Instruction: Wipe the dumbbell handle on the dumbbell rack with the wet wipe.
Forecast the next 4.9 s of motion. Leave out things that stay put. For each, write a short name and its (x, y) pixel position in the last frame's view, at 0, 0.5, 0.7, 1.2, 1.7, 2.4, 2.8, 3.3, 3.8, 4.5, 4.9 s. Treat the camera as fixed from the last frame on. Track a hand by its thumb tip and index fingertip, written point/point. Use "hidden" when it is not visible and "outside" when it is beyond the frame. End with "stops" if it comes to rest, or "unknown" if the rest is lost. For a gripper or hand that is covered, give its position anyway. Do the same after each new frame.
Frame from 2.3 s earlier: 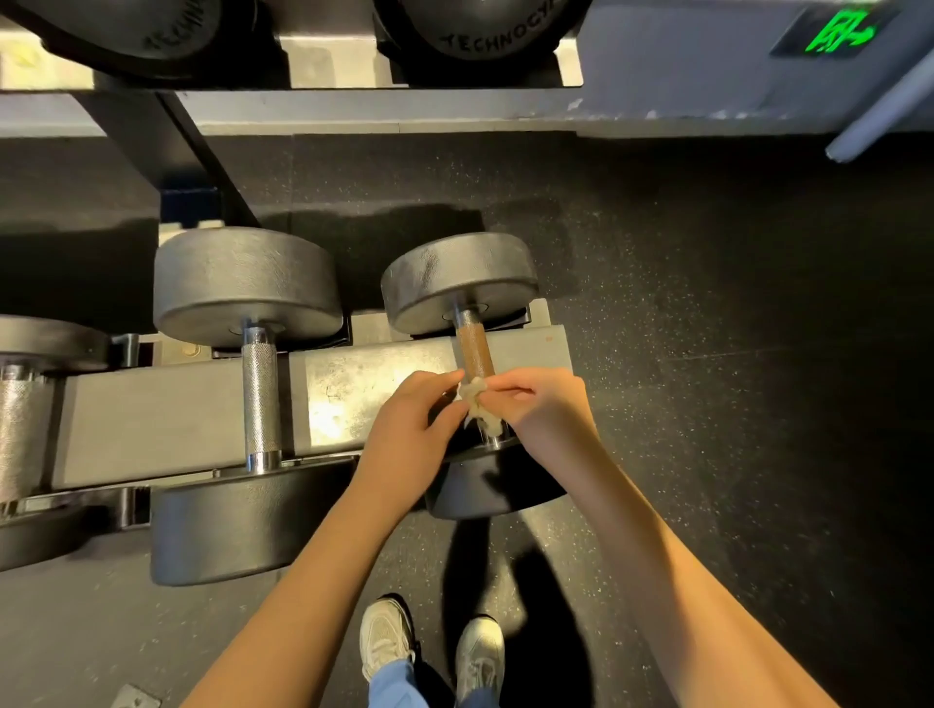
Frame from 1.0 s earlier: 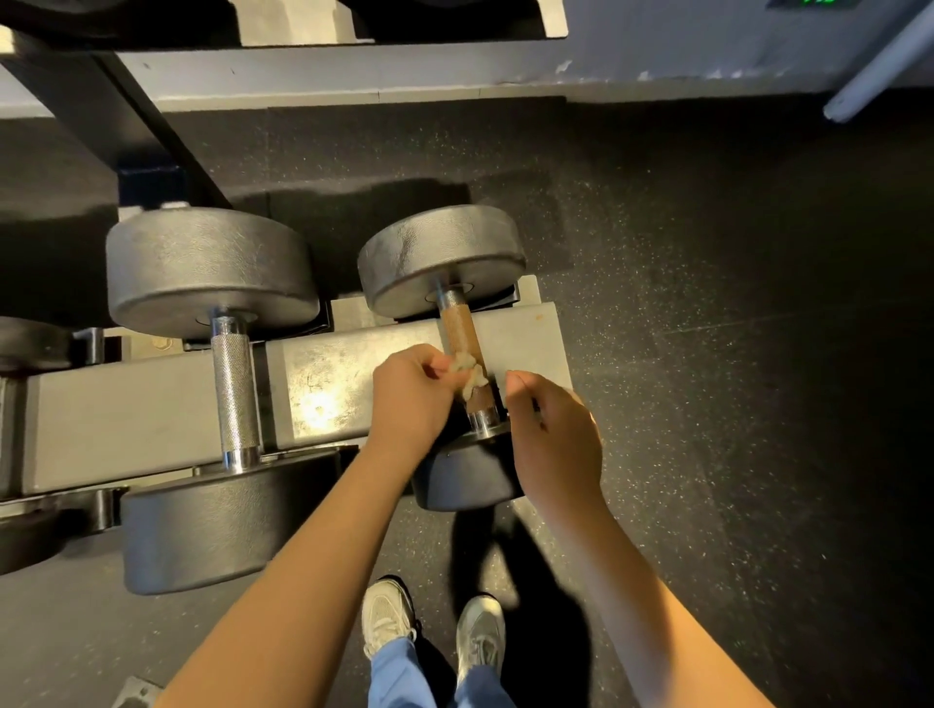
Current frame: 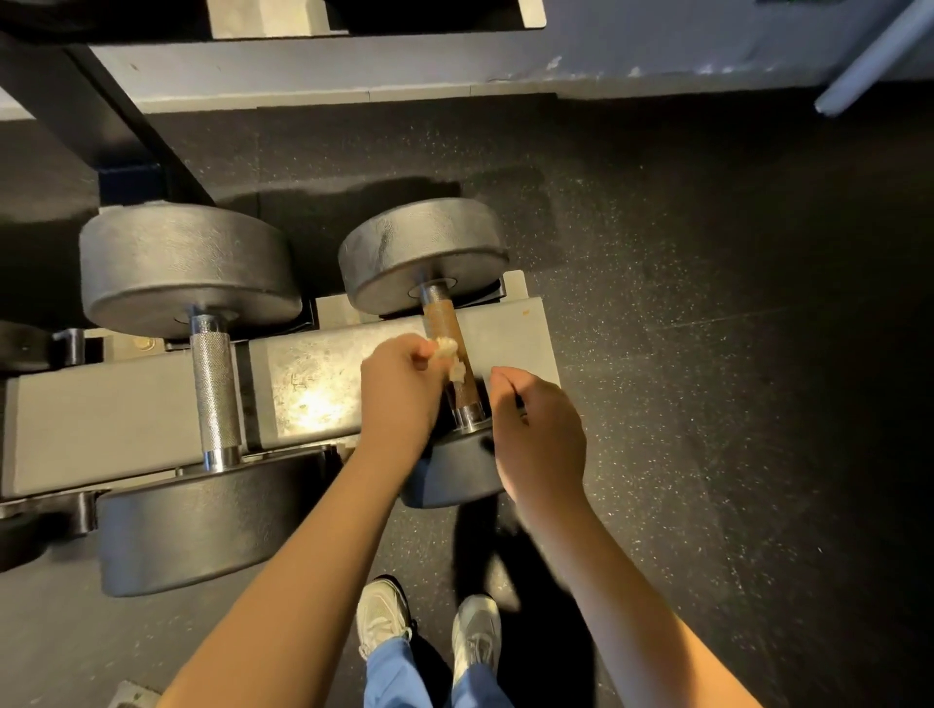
crumpled wet wipe: (451, 358) (453, 368) (453, 399) (458, 324) (437, 294) (451, 387) (297, 389) (220, 387) (181, 387) (196, 376) (177, 334)
left hand: (447, 342)/(441, 366) (451, 353)/(441, 371) (454, 391)/(447, 391) (404, 309)/(403, 264) (374, 296)/(368, 239) (359, 327)/(356, 271) (153, 404)/(148, 368) (137, 399)/(152, 418) (153, 404)/(163, 388) (156, 405)/(157, 386) (156, 404)/(154, 387)
right hand: (504, 378)/(498, 402) (500, 372)/(492, 356) (495, 375)/(485, 363) (464, 300)/(458, 302) (442, 287)/(446, 286) (460, 370)/(463, 384) (296, 386)/(299, 388) (220, 385)/(218, 385) (178, 390)/(157, 406) (189, 373)/(215, 390) (193, 336)/(180, 351)

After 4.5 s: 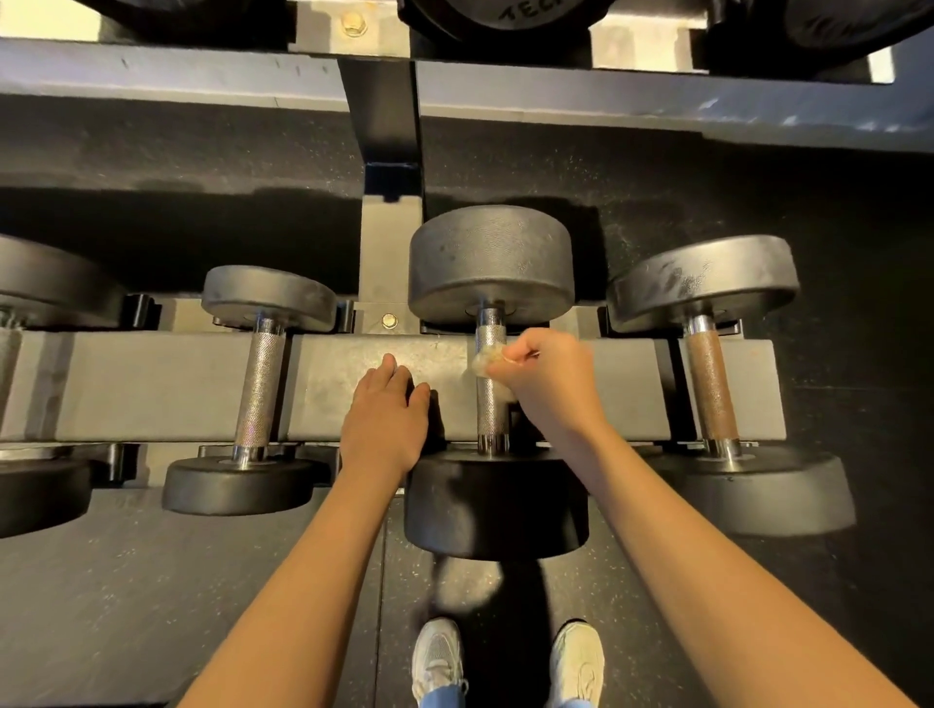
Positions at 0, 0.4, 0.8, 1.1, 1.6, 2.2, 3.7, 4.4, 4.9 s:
crumpled wet wipe: (489, 365) (482, 323) (484, 337) (486, 400) (481, 380) (478, 368) (450, 386) (260, 333) (266, 348)
left hand: (421, 382)/(407, 364) (422, 382)/(406, 365) (422, 383)/(404, 360) (430, 379)/(432, 360) (470, 363)/(493, 355) (481, 376)/(477, 356) (450, 386)/(450, 381) (257, 338)/(260, 336) (253, 350)/(255, 351)
right hand: (482, 361)/(505, 380) (493, 327)/(483, 339) (494, 343)/(478, 358) (492, 404)/(482, 407) (489, 379)/(480, 363) (537, 387)/(518, 404) (511, 395)/(492, 385) (347, 414)/(356, 373) (345, 417)/(353, 369)

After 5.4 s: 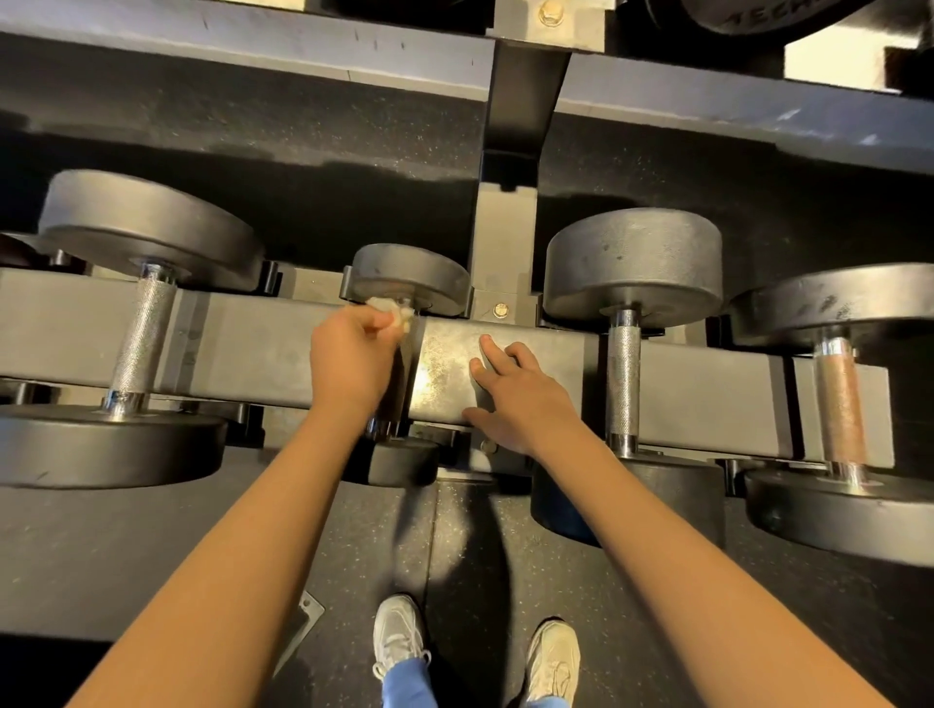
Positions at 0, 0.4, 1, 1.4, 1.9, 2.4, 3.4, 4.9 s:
crumpled wet wipe: (390, 312) (396, 336) (406, 370) (403, 324) (405, 321) (408, 341) (395, 325) outside
left hand: (398, 319)/(392, 315) (394, 333)/(390, 331) (404, 360)/(403, 353) (344, 283)/(354, 254) (356, 271)/(364, 240) (357, 271)/(365, 239) (356, 283)/(364, 245) outside
right hand: (465, 406)/(469, 356) (465, 405)/(470, 353) (404, 355)/(400, 331) (410, 312)/(409, 305) (408, 325)/(398, 335) (405, 335)/(408, 330) (396, 325)/(397, 327) outside

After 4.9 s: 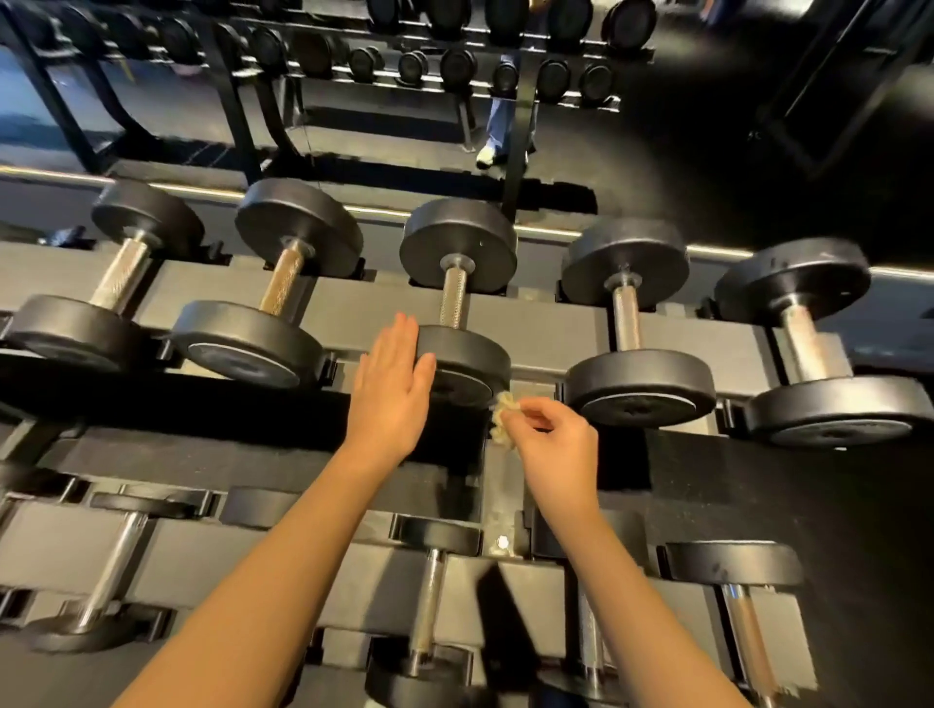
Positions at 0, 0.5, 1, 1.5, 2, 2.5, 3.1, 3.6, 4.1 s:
crumpled wet wipe: (504, 418) (468, 317) (452, 331) (454, 301) (455, 290) (458, 302) (449, 284) (442, 269) (446, 277)
left hand: (428, 351)/(411, 312) (422, 299)/(420, 300) (417, 298)/(420, 292) (418, 303)/(416, 296) (414, 309)/(411, 294) (420, 309)/(417, 291) (442, 279)/(458, 274) (443, 264)/(446, 264) (448, 272)/(448, 265)
right hand: (505, 410)/(503, 404) (471, 315)/(474, 319) (459, 324)/(454, 329) (455, 301)/(457, 299) (457, 290)/(458, 288) (457, 294)/(457, 298) (451, 285)/(448, 278) (473, 281)/(472, 291) (474, 283)/(458, 303)

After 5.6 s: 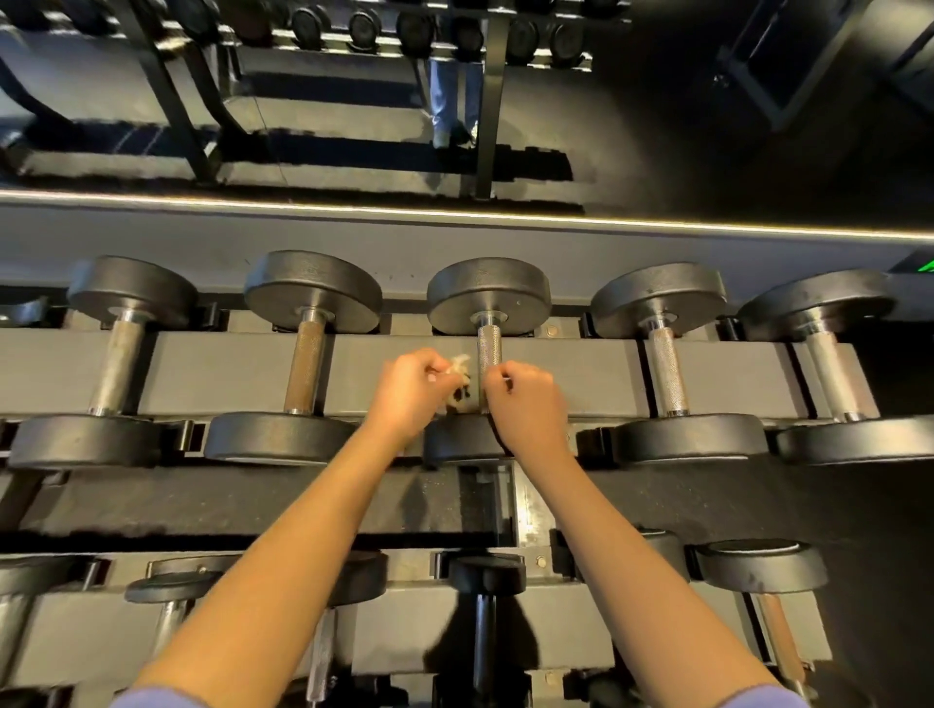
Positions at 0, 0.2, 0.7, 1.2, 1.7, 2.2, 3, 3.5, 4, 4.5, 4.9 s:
crumpled wet wipe: (458, 378) (357, 364) (283, 359) (296, 325) (302, 346) (294, 371) (295, 371) (292, 345) (302, 343) (301, 356) (299, 340)
left hand: (458, 375)/(455, 379) (354, 372)/(344, 369) (281, 362)/(275, 364) (292, 325)/(293, 322) (294, 340)/(296, 347) (299, 370)/(290, 375) (292, 356)/(295, 362) (256, 288)/(264, 268) (251, 289)/(262, 270) stops
right hand: (496, 365)/(490, 384) (473, 377)/(476, 399) (335, 379)/(331, 398) (309, 371)/(323, 366) (312, 373)/(329, 364) (313, 375)/(330, 365) (293, 378)/(291, 357) (293, 345)/(291, 359) (302, 340)/(301, 340) (306, 351)/(301, 367) (290, 338)/(296, 352)

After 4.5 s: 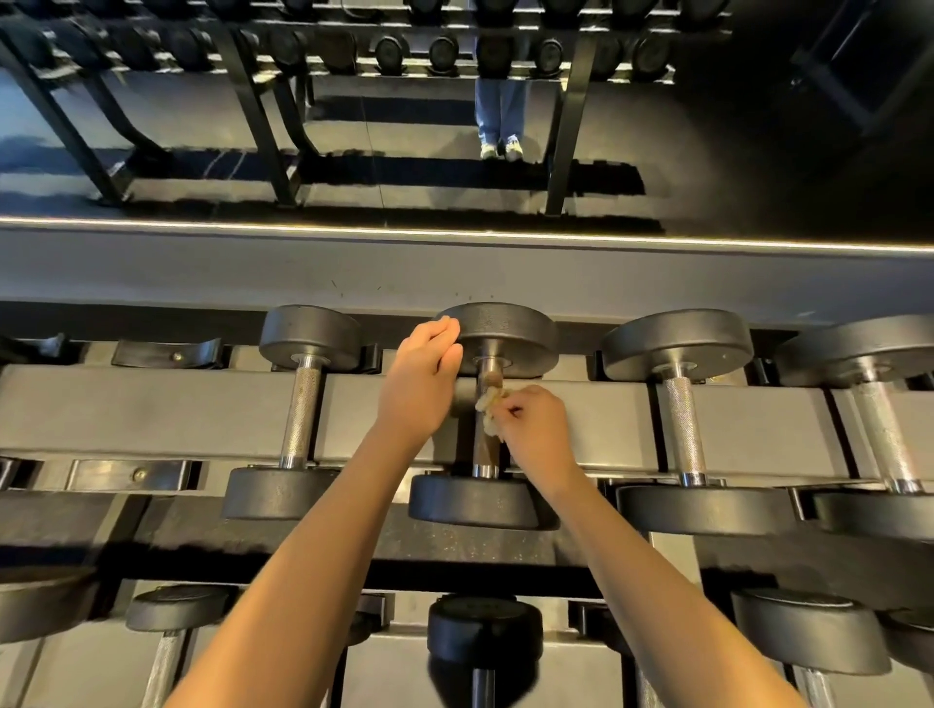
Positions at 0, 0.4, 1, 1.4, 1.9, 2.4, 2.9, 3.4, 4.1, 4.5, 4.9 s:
crumpled wet wipe: (489, 407) (489, 392) (491, 403) (483, 415) (483, 424) (519, 447) outside (501, 702) (492, 683) (488, 707) outside
left hand: (450, 344)/(453, 319) (451, 342)/(452, 316) (453, 343)/(451, 313) (456, 349)/(450, 313) (443, 397)/(441, 366) (428, 471)/(430, 445) (450, 675)/(448, 625) (457, 670)/(467, 623) (455, 677)/(463, 629) stops
right hand: (494, 402)/(489, 419) (481, 390)/(482, 403) (492, 394)/(495, 400) (483, 402)/(485, 409) (485, 415)/(488, 422) (527, 432)/(530, 429) outside (504, 688)/(501, 697) (491, 676)/(490, 679) (490, 698)/(489, 705) (490, 700)/(489, 693)

